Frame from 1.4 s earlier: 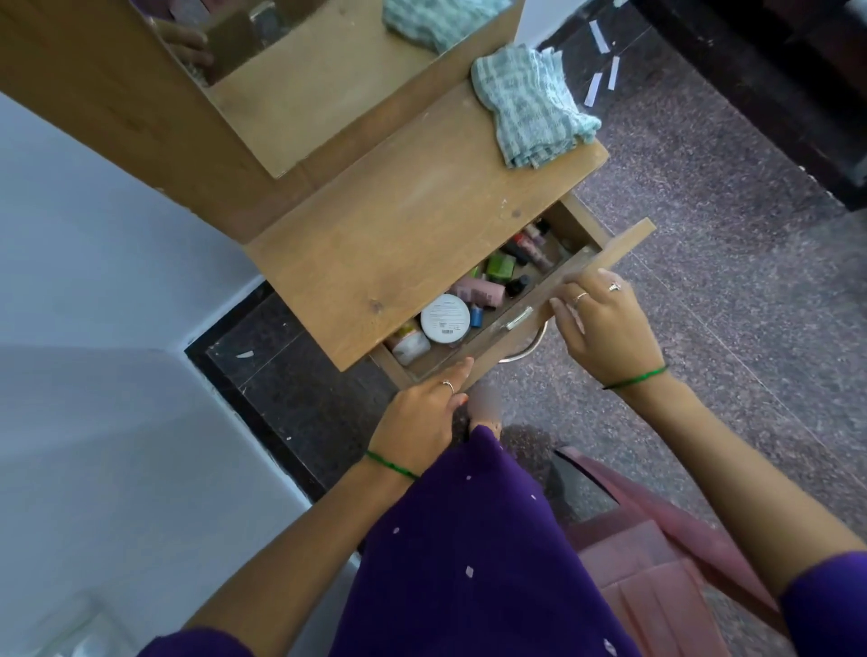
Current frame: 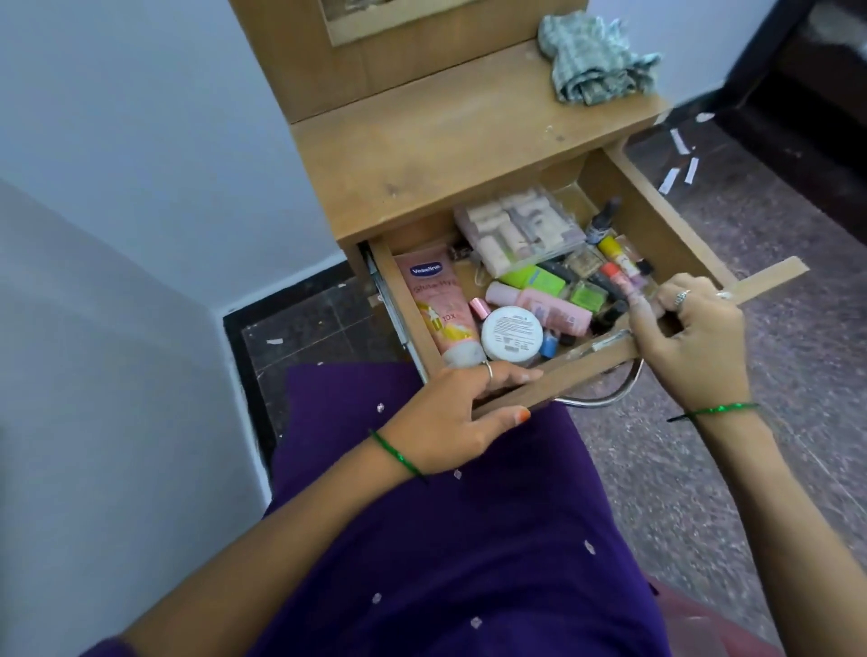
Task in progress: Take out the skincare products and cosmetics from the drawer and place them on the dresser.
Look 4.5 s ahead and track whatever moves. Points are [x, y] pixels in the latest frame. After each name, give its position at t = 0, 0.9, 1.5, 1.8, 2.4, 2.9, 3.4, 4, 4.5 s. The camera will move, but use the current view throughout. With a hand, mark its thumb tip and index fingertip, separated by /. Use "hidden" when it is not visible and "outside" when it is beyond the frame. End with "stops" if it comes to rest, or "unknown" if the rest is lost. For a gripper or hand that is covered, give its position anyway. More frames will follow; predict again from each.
wooden dresser drawer: [545, 287] [545, 290] [550, 306] [543, 314] stops
pink Vaseline lotion tube: [442, 306] [442, 306] [454, 320] [451, 311] [460, 298] [697, 169] [672, 171] [726, 170] [520, 4]
clear flat plastic box: [519, 230] [519, 230] [519, 230] [519, 230] [519, 230] [533, 241] [533, 238] [507, 274] [332, 145]
left hand: [527, 410]/[540, 369] [535, 414]/[552, 371] [550, 435]/[562, 390] [529, 411]/[543, 397] [455, 356]/[471, 356] [504, 241]/[488, 274] [531, 245]/[515, 261] [483, 260]/[478, 268] [293, 137]/[304, 155]
right hand: [637, 295]/[660, 330] [511, 264]/[531, 289] [440, 324]/[459, 307] [438, 324]/[455, 310] [462, 324]/[458, 300] [647, 201]/[688, 172] [636, 202]/[673, 180] [670, 194]/[711, 172] [474, 51]/outside

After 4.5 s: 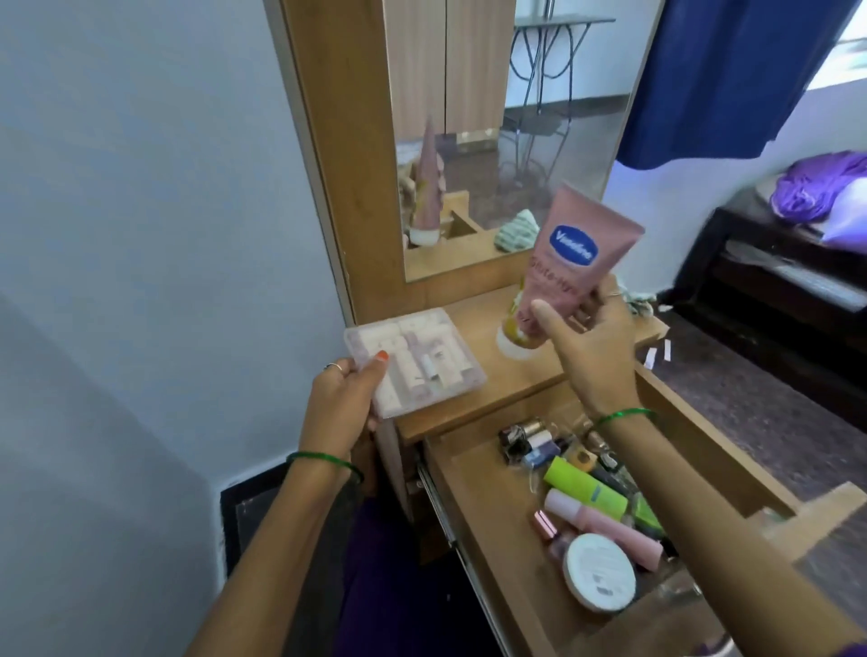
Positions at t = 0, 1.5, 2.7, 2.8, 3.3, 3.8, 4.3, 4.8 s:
pink Vaseline lotion tube: [559, 271] [474, 248] stops
clear flat plastic box: [415, 360] [418, 337] stops
dark nail polish with white cap: [530, 443] [530, 443] [539, 440] [539, 440] [540, 441] [538, 440] [515, 347] [500, 327]
small blue spray bottle: [545, 452] [545, 452] [548, 452] [546, 452] [547, 459] [583, 429] [567, 327] [540, 319]
left hand: [383, 354]/[389, 367] [442, 358]/[376, 330] [515, 449]/[518, 442] [515, 447]/[518, 439] [520, 451]/[525, 435] [521, 446]/[518, 441] [518, 366]/[506, 344] [499, 335]/[478, 322]
right hand: [535, 304]/[561, 272] [470, 315]/[484, 291] [572, 440]/[573, 439] [568, 442]/[569, 439] [563, 455]/[563, 440] [581, 421]/[586, 421] [562, 317]/[571, 318] [534, 326]/[548, 306]

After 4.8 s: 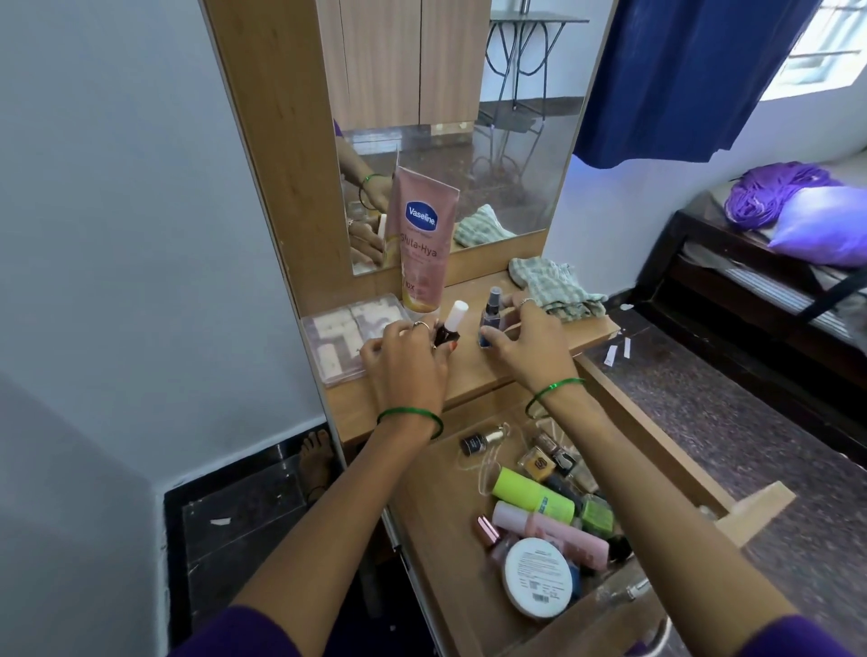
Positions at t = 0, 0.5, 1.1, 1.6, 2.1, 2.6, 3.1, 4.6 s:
dark nail polish with white cap: [450, 325] [429, 318] stops
small blue spray bottle: [490, 318] [457, 310] stops
lime green bottle: [532, 496] [532, 496] [532, 496] [527, 493] [527, 491] [587, 402] [505, 295] [460, 271]
glitter nail polish with black cap: [482, 440] [482, 440] [482, 440] [486, 438] [489, 436] [489, 439] hidden [341, 376]
left hand: [447, 334]/[427, 320] [432, 332]/[413, 321] [434, 334]/[411, 315] [496, 453]/[505, 437] [476, 444]/[486, 436] [475, 465]/[478, 436] [488, 445]/[476, 431] [340, 366]/[330, 342]
right hand: [485, 325]/[500, 304] [458, 332]/[464, 308] [493, 358]/[492, 341] [547, 498]/[551, 485] [541, 514]/[534, 481] [575, 435]/[577, 394] [488, 314]/[509, 286] [560, 451]/[549, 447]

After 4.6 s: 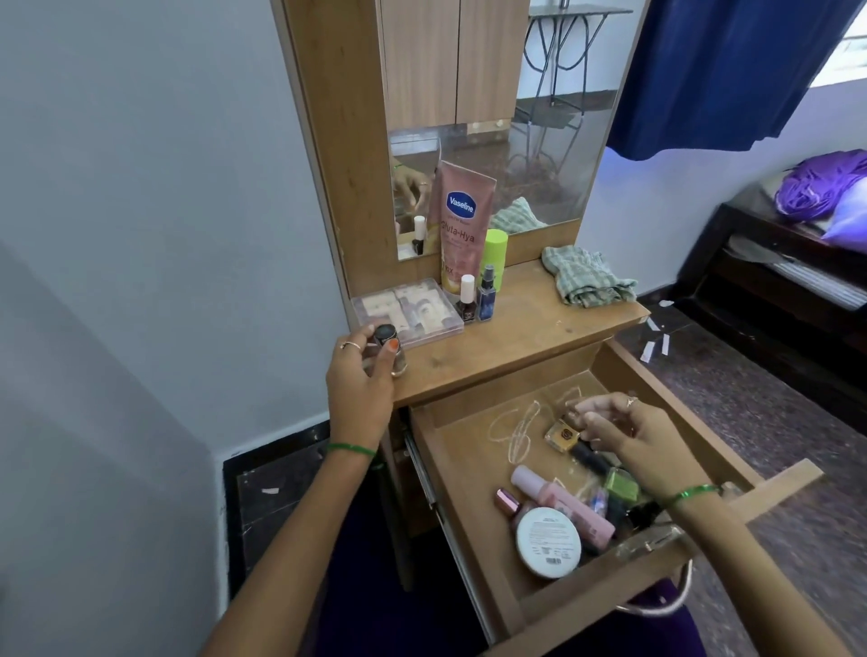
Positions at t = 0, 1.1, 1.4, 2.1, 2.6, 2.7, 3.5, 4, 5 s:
pink bottle with pale cap: [564, 507] [554, 492] [585, 430] [536, 258] [529, 250] [525, 249] [519, 248] [515, 251] [533, 246]
pink perfume bottle with metallic cap: [516, 511] [516, 511] [516, 511] [516, 511] [516, 511] [516, 511] [516, 511] [516, 511] [552, 536]
left hand: [389, 336]/[380, 316] [528, 447]/[528, 392] [521, 459]/[527, 409] [526, 484]/[534, 478] [523, 487]/[535, 485] [522, 487]/[535, 484] [525, 492]/[536, 490] [524, 488]/[533, 491] [501, 509]/[511, 504]
right hand: [586, 421]/[576, 416] [566, 512]/[550, 474] [591, 454]/[579, 429] [527, 275]/[551, 268] [520, 270]/[538, 236] [516, 274]/[535, 242] [506, 283]/[527, 270] [521, 290]/[531, 273] [600, 522]/[575, 497]

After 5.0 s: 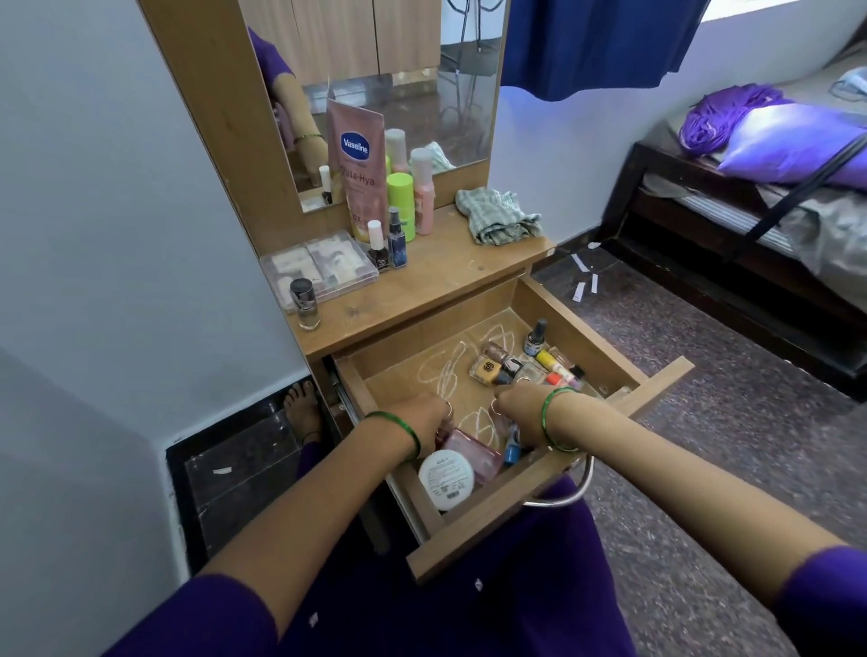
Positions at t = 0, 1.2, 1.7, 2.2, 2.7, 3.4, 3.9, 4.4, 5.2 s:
pink perfume bottle with metallic cap: [470, 452] [426, 225] [419, 225] stops
round white jar: [446, 480] [446, 480] [446, 480] [446, 480] [446, 480] [458, 472] [444, 363] [335, 244] [286, 246]
lip balm with blue cap: [512, 447] [503, 440] [503, 439] [499, 432] [490, 410] [492, 404] stops
left hand: [429, 440]/[439, 435] [420, 200]/[434, 192] [414, 190]/[424, 191] [412, 185]/[423, 185] [450, 391]/[469, 365] [450, 478]/[465, 445] [450, 393]/[449, 327] [344, 295]/[335, 215] [299, 268]/[281, 231]
right hand: [517, 436]/[497, 419] [509, 431]/[499, 410] [510, 428]/[500, 404] [503, 423]/[499, 407] [503, 402]/[500, 395] [499, 402]/[497, 393] [500, 403]/[496, 388] [498, 401]/[493, 398] [493, 397]/[492, 398]

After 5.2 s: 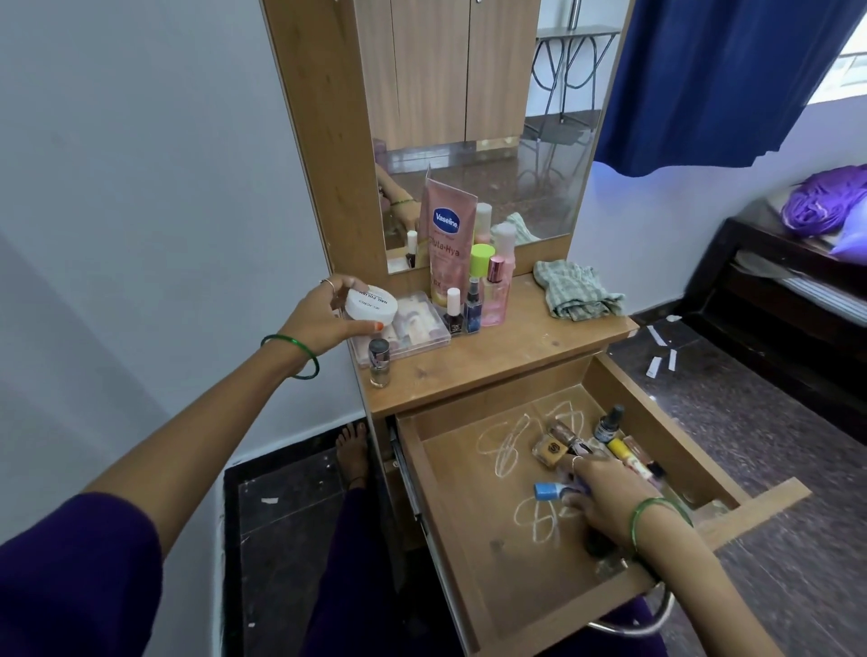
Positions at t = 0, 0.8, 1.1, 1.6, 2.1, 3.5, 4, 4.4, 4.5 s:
lip balm with blue cap: [557, 490] [555, 481] [571, 445] [551, 315] [532, 296] [519, 295] stops
lip balm with orange-red cap: [645, 483] [645, 483] [645, 483] [645, 483] [645, 483] [645, 483] [643, 477] [712, 423] [716, 418]
left hand: [378, 327]/[368, 291] [363, 304]/[353, 269] [477, 391]/[488, 346] [538, 495]/[554, 477] [528, 492]/[539, 488] [522, 494]/[531, 490] [550, 492]/[553, 482] [605, 464]/[632, 454] [617, 462]/[641, 456]
right hand: [559, 487]/[559, 488] [561, 481]/[559, 466] [564, 451]/[572, 442] [548, 320]/[559, 311] [524, 319]/[534, 304] [651, 501]/[647, 475] [635, 478]/[642, 452] [697, 419]/[712, 417] [703, 418]/[718, 416]

